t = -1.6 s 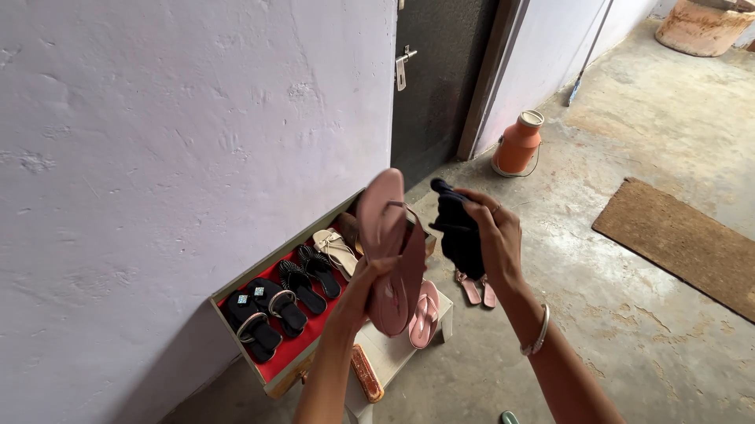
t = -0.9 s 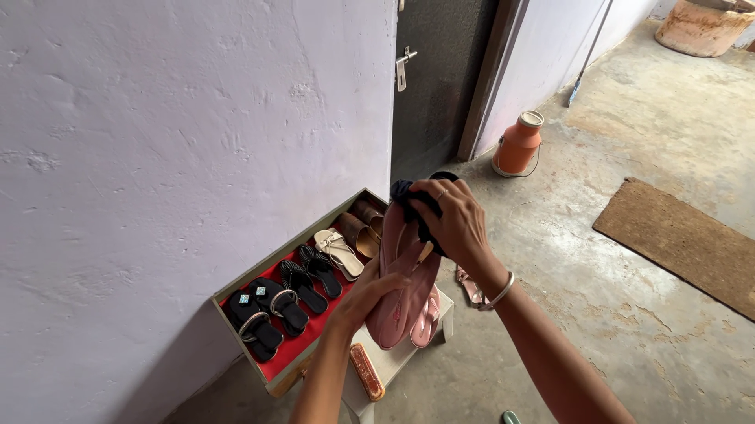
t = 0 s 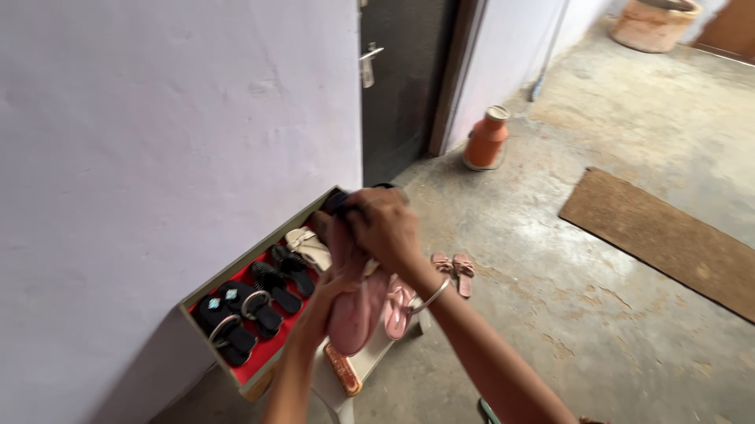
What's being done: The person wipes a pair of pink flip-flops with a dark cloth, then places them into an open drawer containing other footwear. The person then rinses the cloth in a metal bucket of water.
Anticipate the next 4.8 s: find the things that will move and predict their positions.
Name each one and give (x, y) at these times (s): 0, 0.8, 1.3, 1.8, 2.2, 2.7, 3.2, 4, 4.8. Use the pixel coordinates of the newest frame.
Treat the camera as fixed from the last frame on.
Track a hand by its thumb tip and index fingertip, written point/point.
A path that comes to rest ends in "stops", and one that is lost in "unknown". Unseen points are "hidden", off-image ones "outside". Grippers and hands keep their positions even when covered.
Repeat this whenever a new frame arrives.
pink flip-flop: (357, 280) (357, 270) (355, 273) (356, 249) (364, 238) (368, 225) (364, 227) (318, 227) (324, 218)
dark cloth: (350, 203) (363, 192) (365, 213) (399, 224) (386, 230) (395, 242) (402, 227) (369, 230) (373, 230)
left hand: (352, 285)/(361, 268) (350, 279)/(362, 258) (347, 282)/(363, 259) (325, 241)/(364, 235) (333, 226)/(373, 220) (355, 210)/(350, 191) (353, 210)/(350, 206) (290, 209)/(311, 213) (286, 206)/(292, 206)
right hand: (350, 212)/(350, 203) (356, 205)/(361, 199) (363, 226)/(362, 217) (391, 210)/(395, 197) (371, 229)/(374, 217) (373, 213)/(383, 209) (377, 202)/(386, 197) (362, 239)/(366, 227) (359, 224)/(374, 200)

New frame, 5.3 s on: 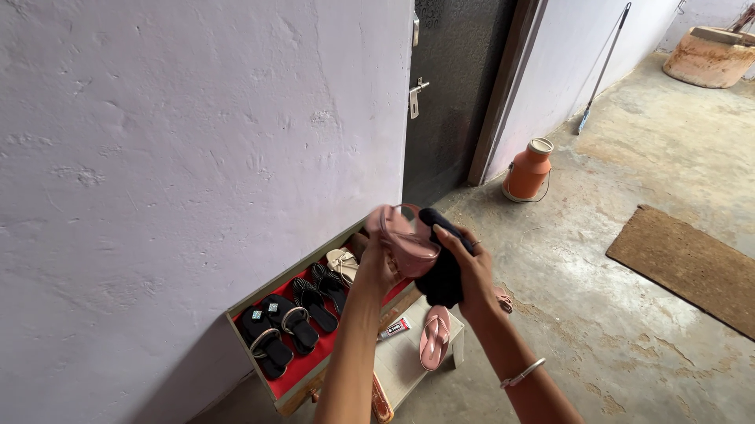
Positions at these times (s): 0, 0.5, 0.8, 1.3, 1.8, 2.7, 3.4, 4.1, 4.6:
pink flip-flop: (401, 240) (398, 240) (394, 240) (394, 230) (394, 249) (400, 251) (406, 275) (394, 255) (384, 236)
dark cloth: (441, 261) (437, 260) (434, 259) (399, 245) (406, 246) (419, 237) (438, 229) (415, 252) (399, 262)
left hand: (372, 221)/(403, 232) (362, 233)/(392, 226) (381, 236)/(395, 236) (384, 256)/(396, 252) (387, 255)/(396, 246) (394, 249)/(391, 226) (395, 276)/(387, 239) (380, 259)/(378, 248) (369, 242)/(374, 249)
right hand: (445, 232)/(438, 229) (425, 249)/(429, 231) (420, 251)/(426, 233) (383, 262)/(387, 241) (399, 257)/(404, 242) (416, 236)/(421, 225) (432, 233)/(431, 223) (402, 256)/(404, 245) (392, 275)/(394, 261)

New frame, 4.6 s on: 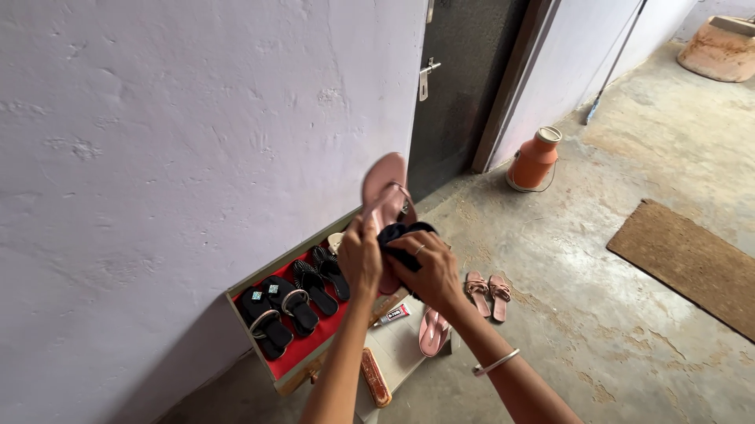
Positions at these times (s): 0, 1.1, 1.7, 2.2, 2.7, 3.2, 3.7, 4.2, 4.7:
pink flip-flop: (386, 216) (361, 198) (330, 207) (355, 267) (369, 309) (377, 322) (391, 310) (392, 306) (375, 294)
pink flip-flop: (433, 330) (433, 330) (433, 330) (433, 330) (433, 330) (433, 330) (439, 264) (446, 259) (426, 221)
dark cloth: (403, 244) (406, 215) (413, 257) (413, 282) (407, 324) (389, 334) (386, 348) stops
left hand: (370, 221)/(375, 229) (344, 205)/(352, 213) (311, 214)/(312, 212) (345, 272)/(342, 263) (360, 307)/(359, 302) (372, 322)/(369, 326) (387, 313)/(381, 307) (389, 309)/(384, 305) (372, 300)/(370, 307)
right hand: (394, 257)/(396, 242) (395, 226)/(390, 210) (407, 262)/(405, 247) (415, 264)/(423, 251) (408, 297)/(416, 295) (393, 326)/(401, 310) (425, 328)/(433, 335) (442, 323)/(441, 325) (434, 286)/(433, 287)

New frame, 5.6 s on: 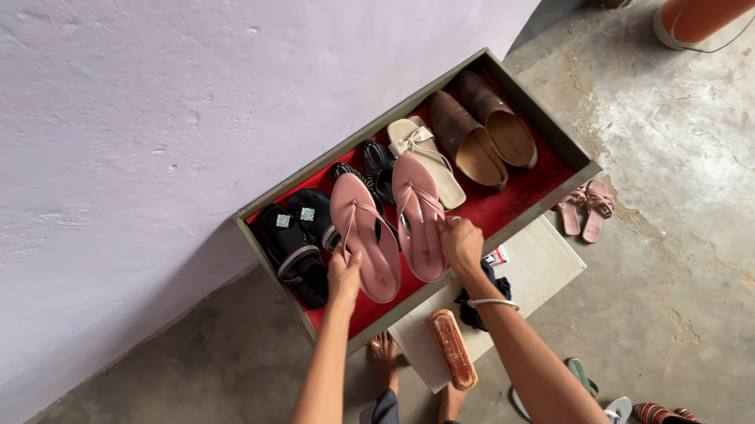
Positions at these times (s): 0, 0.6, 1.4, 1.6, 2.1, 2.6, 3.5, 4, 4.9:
pink flip-flop: (365, 237) (374, 232) (387, 239) (384, 242) (384, 237) (384, 232) (401, 252) stops
pink flip-flop: (419, 218) (395, 198) (408, 211) (410, 210) (413, 212) (413, 206) (430, 230) stops
left hand: (362, 253)/(352, 239) (373, 250)/(358, 238) (388, 255)/(372, 253) (387, 257)/(372, 266) (385, 257)/(367, 254) (392, 259)/(368, 252) (373, 253)/(365, 247) (398, 265)/(394, 258) (467, 317)/(471, 295)
right hand: (440, 221)/(443, 223) (425, 206)/(432, 214) (431, 217)/(432, 217) (433, 224)/(432, 216) (434, 218)/(432, 215) (428, 238)/(428, 198) (459, 234)/(460, 217) (540, 269)/(542, 255) (511, 318)/(522, 292)

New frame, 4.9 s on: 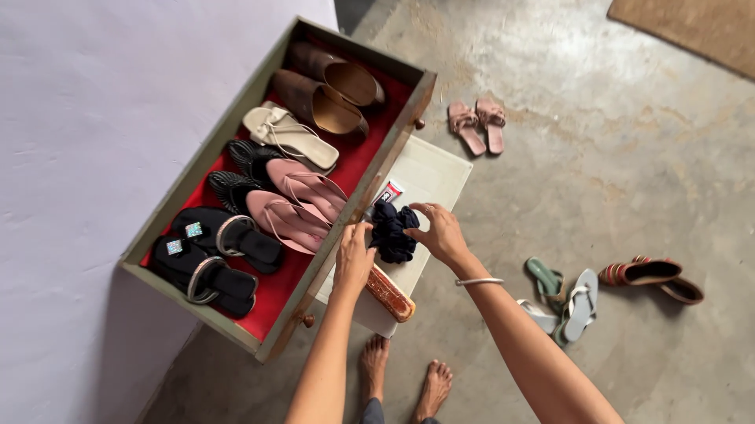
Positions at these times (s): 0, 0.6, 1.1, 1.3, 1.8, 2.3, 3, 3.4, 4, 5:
dark cloth: (393, 231) (387, 224) (392, 219) (394, 219) (400, 217) (461, 236) outside outside outside outside
left hand: (374, 247)/(369, 226) (369, 238)/(371, 214) (386, 232)/(386, 199) (389, 226)/(386, 202) (402, 216)/(398, 193) (449, 239)/(460, 209) (737, 419)/(745, 370) outside outside outside
right hand: (410, 231)/(413, 205) (396, 231)/(397, 207) (402, 213)/(401, 204) (407, 213)/(405, 203) (419, 206)/(417, 200) (496, 236)/(490, 225) outside outside outside outside

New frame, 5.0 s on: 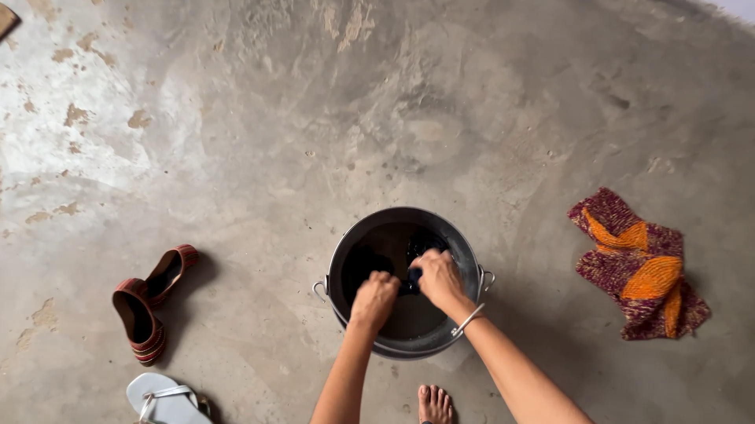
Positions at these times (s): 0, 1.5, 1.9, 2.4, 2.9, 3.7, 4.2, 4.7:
dark cloth: (403, 273) (383, 272) (397, 259) (410, 278) (403, 276) (417, 288) (421, 285) (420, 292)
left hand: (386, 289)/(390, 283) (353, 261)/(349, 263) (381, 280)/(390, 256) (426, 308)/(402, 256) (390, 291)/(388, 263) (389, 308)/(384, 275) (386, 297)/(382, 272) (408, 299)/(413, 277)
right hand: (428, 277)/(417, 260) (405, 285)/(410, 272) (410, 269)/(407, 262) (413, 271)/(407, 264) (420, 277)/(413, 268) (409, 277)/(407, 280) (421, 290)/(419, 287) (411, 263)/(403, 280)

